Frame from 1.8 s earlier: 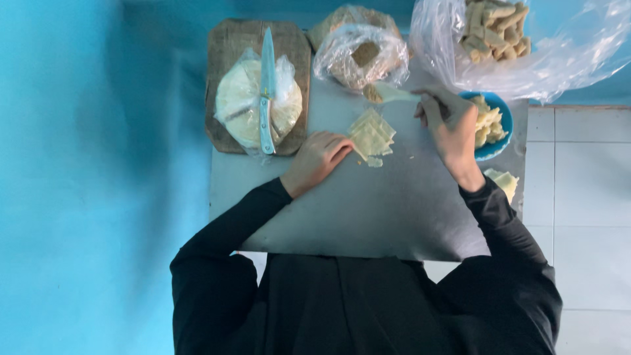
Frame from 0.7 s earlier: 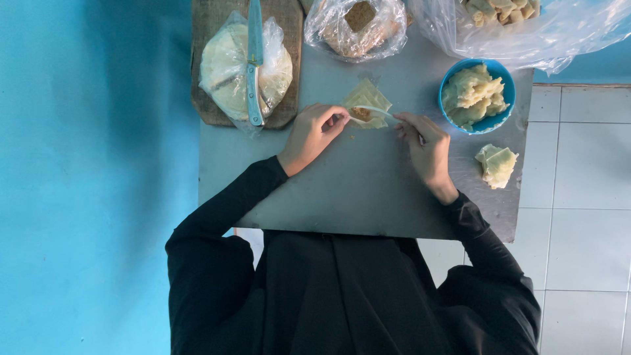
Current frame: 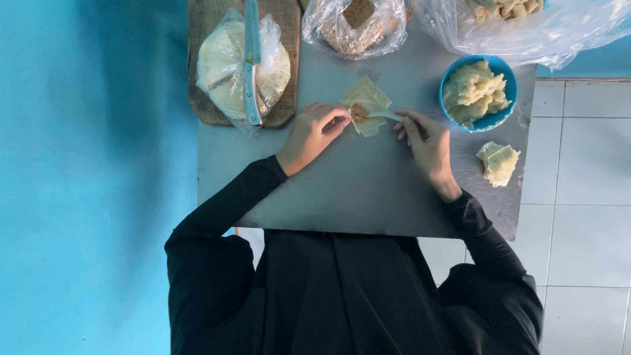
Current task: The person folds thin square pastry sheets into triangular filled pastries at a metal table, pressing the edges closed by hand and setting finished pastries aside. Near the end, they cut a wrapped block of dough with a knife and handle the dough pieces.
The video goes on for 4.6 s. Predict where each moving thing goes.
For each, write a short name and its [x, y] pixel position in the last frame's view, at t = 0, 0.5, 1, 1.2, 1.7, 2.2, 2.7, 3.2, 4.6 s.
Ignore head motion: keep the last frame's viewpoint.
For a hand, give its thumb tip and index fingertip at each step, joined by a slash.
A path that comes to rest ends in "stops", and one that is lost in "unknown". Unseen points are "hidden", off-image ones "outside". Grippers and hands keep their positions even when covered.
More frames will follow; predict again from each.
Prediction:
pale green plastic spoon: [379, 114] [395, 44] [362, 15] stops
left hand: [346, 123]/[346, 117] [347, 122]/[346, 114] [349, 120]/[351, 109] [352, 119]/[353, 101] [344, 127]/[356, 112] stops
right hand: [406, 120]/[397, 112] [424, 62]/[413, 52] [388, 66]/[396, 42] [388, 122]/[387, 109] [387, 121]/[380, 107] [371, 120]/[363, 101] [383, 127]/[368, 107] [379, 137]/[372, 123] [371, 122]/[373, 110]

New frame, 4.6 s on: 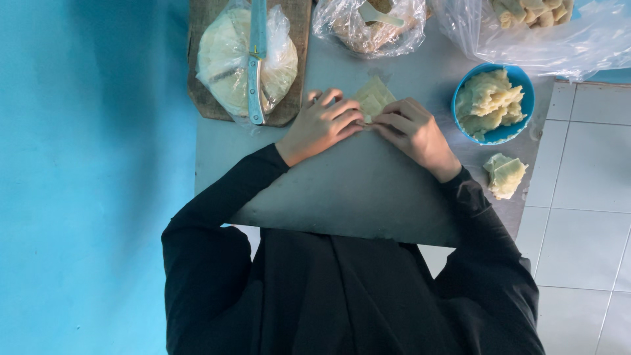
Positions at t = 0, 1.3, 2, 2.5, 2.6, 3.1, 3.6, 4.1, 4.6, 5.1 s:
thin pale pastry sheet: [372, 108] [370, 109] [370, 108] [370, 105] [369, 103] [368, 103] [368, 104] [369, 100] [370, 99] [372, 96]
left hand: [359, 129]/[357, 119] [358, 125]/[359, 116] [350, 120]/[359, 111] [355, 119]/[362, 110] [364, 117]/[363, 110] [355, 113]/[361, 104] [361, 117]/[358, 109] [360, 114]/[363, 106] [361, 109]/[362, 99] [364, 106]/[365, 96]
right hand: [376, 130]/[379, 119] [378, 122]/[381, 115] [376, 125]/[378, 115] [380, 117]/[379, 106] [381, 115]/[381, 106] [375, 119]/[376, 105] [373, 115]/[374, 106] [376, 112]/[374, 102] [375, 114]/[374, 102] [376, 108]/[377, 98]

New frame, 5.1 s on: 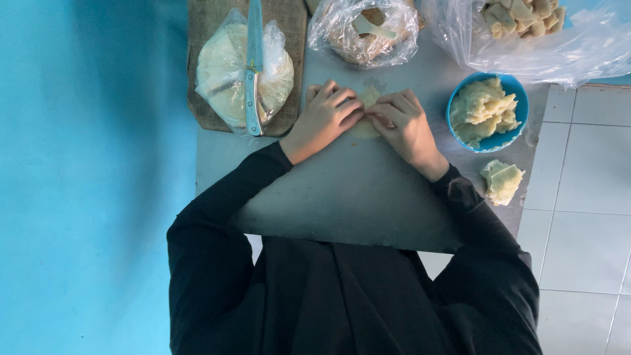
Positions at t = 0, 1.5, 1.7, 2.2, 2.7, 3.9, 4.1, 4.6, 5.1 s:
pale green plastic spoon: [370, 28] [370, 28] [370, 28] [370, 28] [370, 28] [370, 22] [376, 20] [389, 67] [385, 125]
thin pale pastry sheet: [367, 106] [372, 88] [370, 85] [371, 85] [463, 81] hidden hidden hidden hidden
left hand: [359, 116]/[360, 106] [340, 129]/[342, 117] [340, 133]/[341, 118] [337, 127]/[336, 121] [348, 130]/[341, 124] [345, 135]/[349, 126] [344, 134]/[347, 125] [342, 140]/[343, 131] [346, 137]/[343, 130]
right hand: [371, 118]/[371, 109] [379, 99]/[377, 75] [379, 103]/[372, 81] [372, 93]/[374, 84] [474, 88]/[468, 71] [385, 21]/[386, 19] [401, 17]/[394, 12] [427, 72]/[420, 67] [412, 137]/[407, 128]

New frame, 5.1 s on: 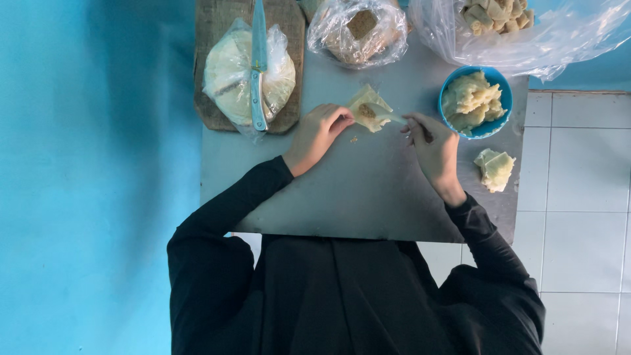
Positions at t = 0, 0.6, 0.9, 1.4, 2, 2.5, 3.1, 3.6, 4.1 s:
left hand: [350, 125]/[347, 117] [355, 120]/[350, 114] [354, 121]/[350, 114] [354, 123]/[351, 117] [352, 124]/[354, 110] [352, 123]/[355, 104] [351, 121]/[348, 107] stops

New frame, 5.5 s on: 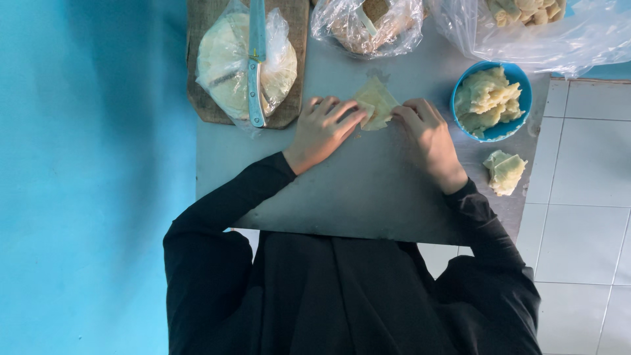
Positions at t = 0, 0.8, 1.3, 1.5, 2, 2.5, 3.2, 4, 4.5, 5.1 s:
left hand: [353, 124]/[364, 110] [347, 128]/[365, 111] [347, 128]/[363, 114] [346, 126]/[362, 113] [347, 125]/[362, 111] [350, 122]/[368, 106] [361, 135]/[360, 112] [363, 112]/[365, 97] [352, 120]/[361, 111] [355, 118]/[363, 107]
right hand: [397, 124]/[396, 112] [402, 116]/[392, 98] [382, 123]/[369, 102] [373, 119]/[370, 102] [389, 132]/[374, 110] [389, 130]/[375, 110] [383, 121]/[383, 112] [380, 113]/[388, 105] [388, 126]/[379, 110] [381, 119]/[378, 108]

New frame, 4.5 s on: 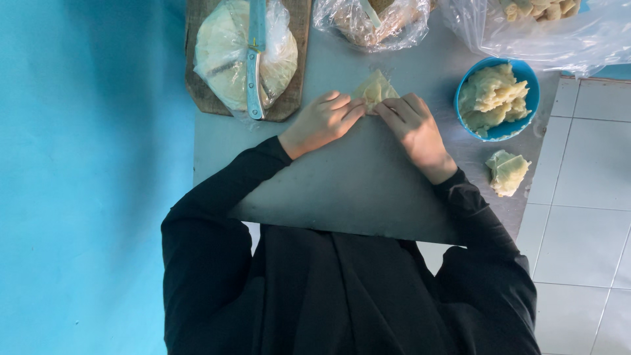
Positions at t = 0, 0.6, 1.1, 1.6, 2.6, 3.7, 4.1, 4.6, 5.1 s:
thin pale pastry sheet: [375, 97] [372, 96] [373, 94] [376, 93] [372, 94] [373, 87] [373, 89] [375, 87] [372, 80]
left hand: [351, 116]/[360, 107] [354, 114]/[363, 103] [360, 108]/[365, 102] [363, 110]/[365, 101] [362, 100]/[361, 95] [366, 96]/[364, 88] [366, 100]/[366, 86] [369, 97]/[371, 81] [366, 93]/[370, 72]
right hand: [388, 123]/[379, 107] [381, 116]/[378, 104] [387, 103]/[383, 96] [380, 114]/[383, 101] [387, 102]/[384, 94] [382, 98]/[381, 90] [379, 99]/[380, 87] [382, 96]/[381, 83] [381, 90]/[383, 78]

